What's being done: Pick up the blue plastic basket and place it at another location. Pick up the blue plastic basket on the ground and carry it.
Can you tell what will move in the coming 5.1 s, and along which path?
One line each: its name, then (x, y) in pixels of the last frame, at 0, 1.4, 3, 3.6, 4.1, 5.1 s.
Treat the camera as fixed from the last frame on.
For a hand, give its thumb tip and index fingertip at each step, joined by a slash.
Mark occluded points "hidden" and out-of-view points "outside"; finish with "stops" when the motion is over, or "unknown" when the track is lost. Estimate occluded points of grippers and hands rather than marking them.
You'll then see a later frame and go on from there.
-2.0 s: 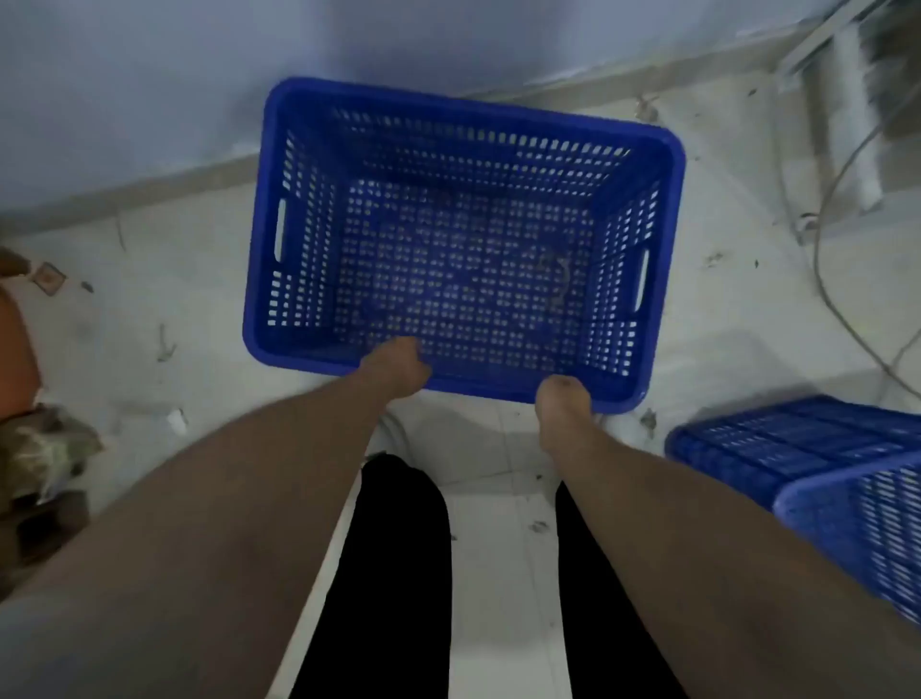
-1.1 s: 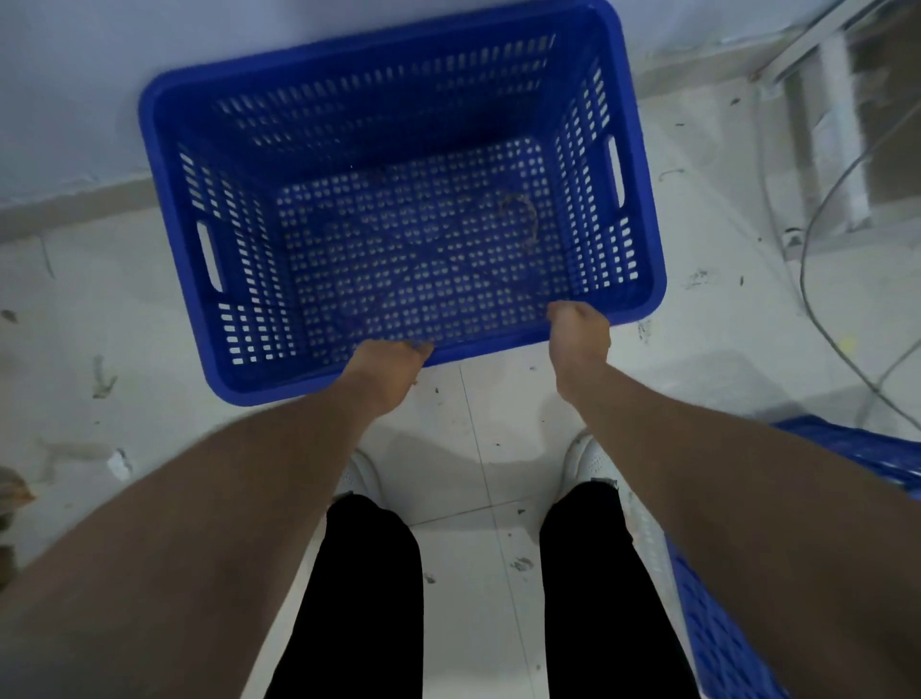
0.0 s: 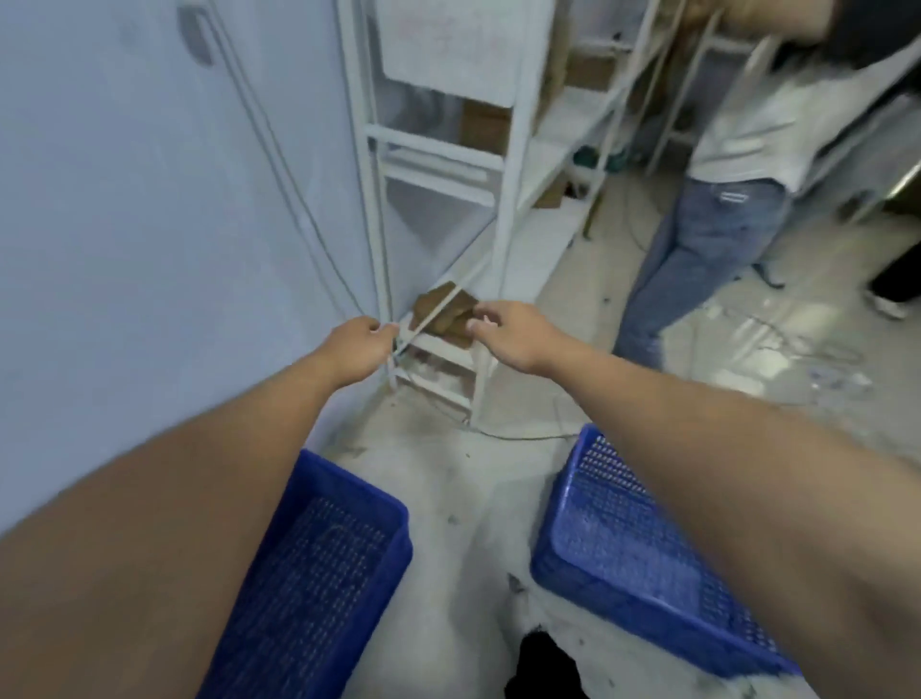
blue plastic basket: (648, 562) (648, 562) (623, 567) (589, 573) (444, 588) (262, 564)
left hand: (394, 322)/(387, 337) (913, 490)/(872, 504) (660, 611)/(646, 627) outside outside outside
right hand: (472, 322)/(475, 315) outside (695, 478)/(694, 467) (626, 433)/(609, 424) (490, 384)/(475, 377) (207, 412)/(196, 418)

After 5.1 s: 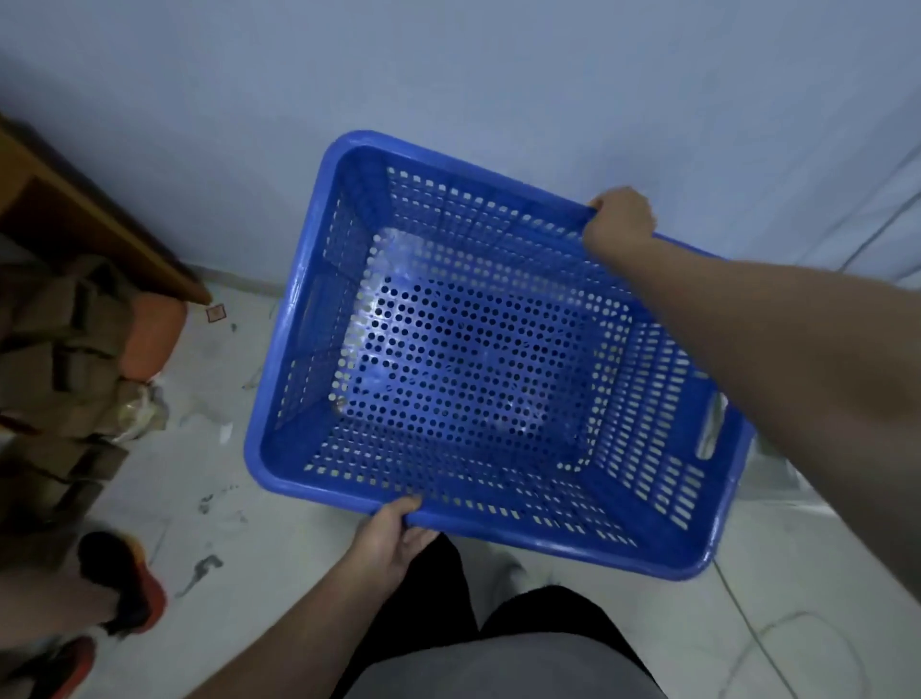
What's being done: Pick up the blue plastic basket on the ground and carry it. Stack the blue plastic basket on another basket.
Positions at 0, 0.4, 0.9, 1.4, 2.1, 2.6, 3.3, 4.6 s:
blue plastic basket: (489, 353) (481, 318) (478, 322) (481, 326) (478, 324) (491, 338) (485, 313) (475, 319)
left hand: (423, 505)/(424, 505) (429, 432)/(428, 430) (419, 402)/(418, 411) (349, 313)/(347, 266) (325, 299)/(322, 274) (338, 309)/(338, 299) (344, 276)/(349, 270) (332, 286)/(334, 274)
right hand: (600, 233)/(589, 227) (539, 205)/(538, 206) (563, 319)/(570, 304) (633, 391)/(666, 377) (636, 386)/(642, 379) (653, 393)/(658, 390) (639, 364)/(646, 363) (622, 383)/(639, 376)

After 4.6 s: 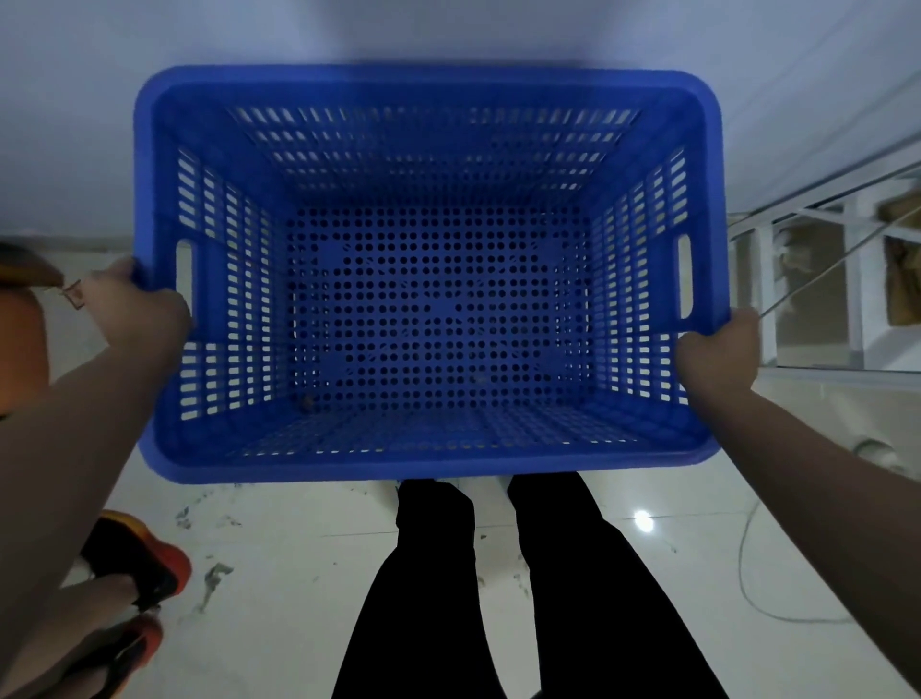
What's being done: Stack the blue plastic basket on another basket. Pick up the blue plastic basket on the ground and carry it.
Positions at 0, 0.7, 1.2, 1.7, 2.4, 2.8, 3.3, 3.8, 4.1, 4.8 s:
blue plastic basket: (436, 285) (445, 272) (445, 270) (446, 250) (441, 229) (444, 217) (447, 202) (459, 198) stops
left hand: (166, 300)/(165, 269) (272, 378)/(235, 333) (332, 440)/(302, 429) (361, 462)/(353, 424) (308, 481)/(326, 441) (305, 482)/(333, 431) (314, 455)/(327, 441) (446, 552)/(416, 556) outside/(750, 600) unknown
right hand: (687, 342)/(709, 321) (654, 353)/(703, 313) (551, 451)/(568, 430) (544, 452)/(540, 406) (577, 482)/(544, 412) (585, 476)/(559, 416) (581, 452)/(567, 389) (654, 560)/(720, 656) outside unknown

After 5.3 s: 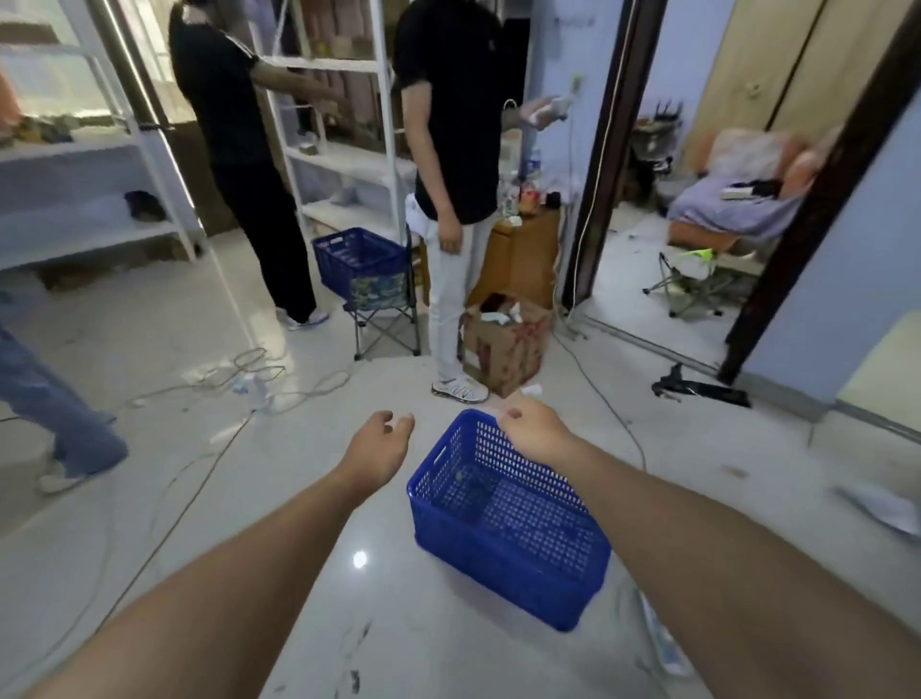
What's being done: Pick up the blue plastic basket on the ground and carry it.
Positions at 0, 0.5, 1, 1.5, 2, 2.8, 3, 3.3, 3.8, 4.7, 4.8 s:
blue plastic basket: (511, 519) (511, 519) (511, 519) (505, 506) (502, 521) (347, 534) (258, 626) outside outside hidden hidden
left hand: (408, 411)/(391, 412) (488, 351)/(484, 372) (506, 376)/(509, 384) (491, 481)/(482, 493) (453, 518)/(443, 529) (256, 638)/(256, 638) outside outside unknown
right hand: (507, 419)/(511, 437) (559, 365)/(558, 379) (574, 372)/(571, 378) (551, 433)/(550, 436) (542, 447)/(545, 443) (349, 395)/(356, 401) (218, 455)/(238, 459) outside unknown

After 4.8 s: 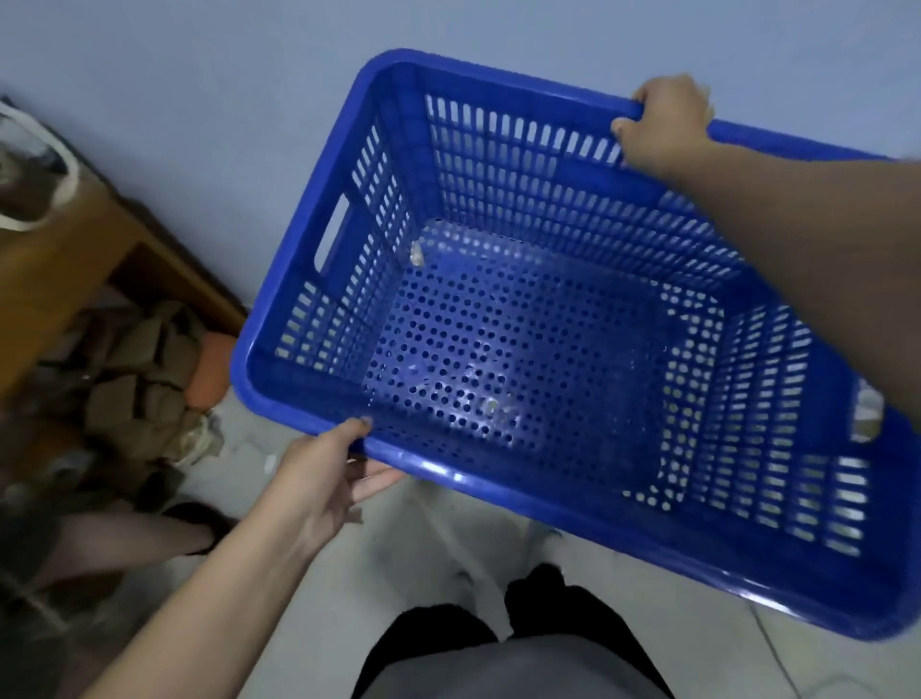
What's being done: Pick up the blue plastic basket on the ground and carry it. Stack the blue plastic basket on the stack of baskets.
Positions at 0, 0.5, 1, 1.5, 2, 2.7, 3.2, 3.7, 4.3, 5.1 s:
blue plastic basket: (568, 346) (543, 324) (523, 301) (502, 291) (502, 292) (499, 287) (490, 286) (486, 281) (498, 286) (496, 290)
left hand: (371, 424)/(378, 421) (372, 356)/(379, 351) (362, 323)/(378, 367) (322, 236)/(321, 201) (324, 244)/(324, 212) (318, 238)/(324, 223) (311, 234)/(316, 215) (313, 228)/(330, 214) (308, 289)/(290, 268) (384, 314)/(375, 326)
right hand: (618, 115)/(637, 128) (548, 146)/(562, 158) (530, 162)/(542, 131) (680, 272)/(704, 256) (752, 328)/(778, 315) (747, 302)/(756, 296) (728, 316)/(736, 309) (721, 323)/(737, 315) (689, 358)/(719, 339) (557, 349)/(571, 392)

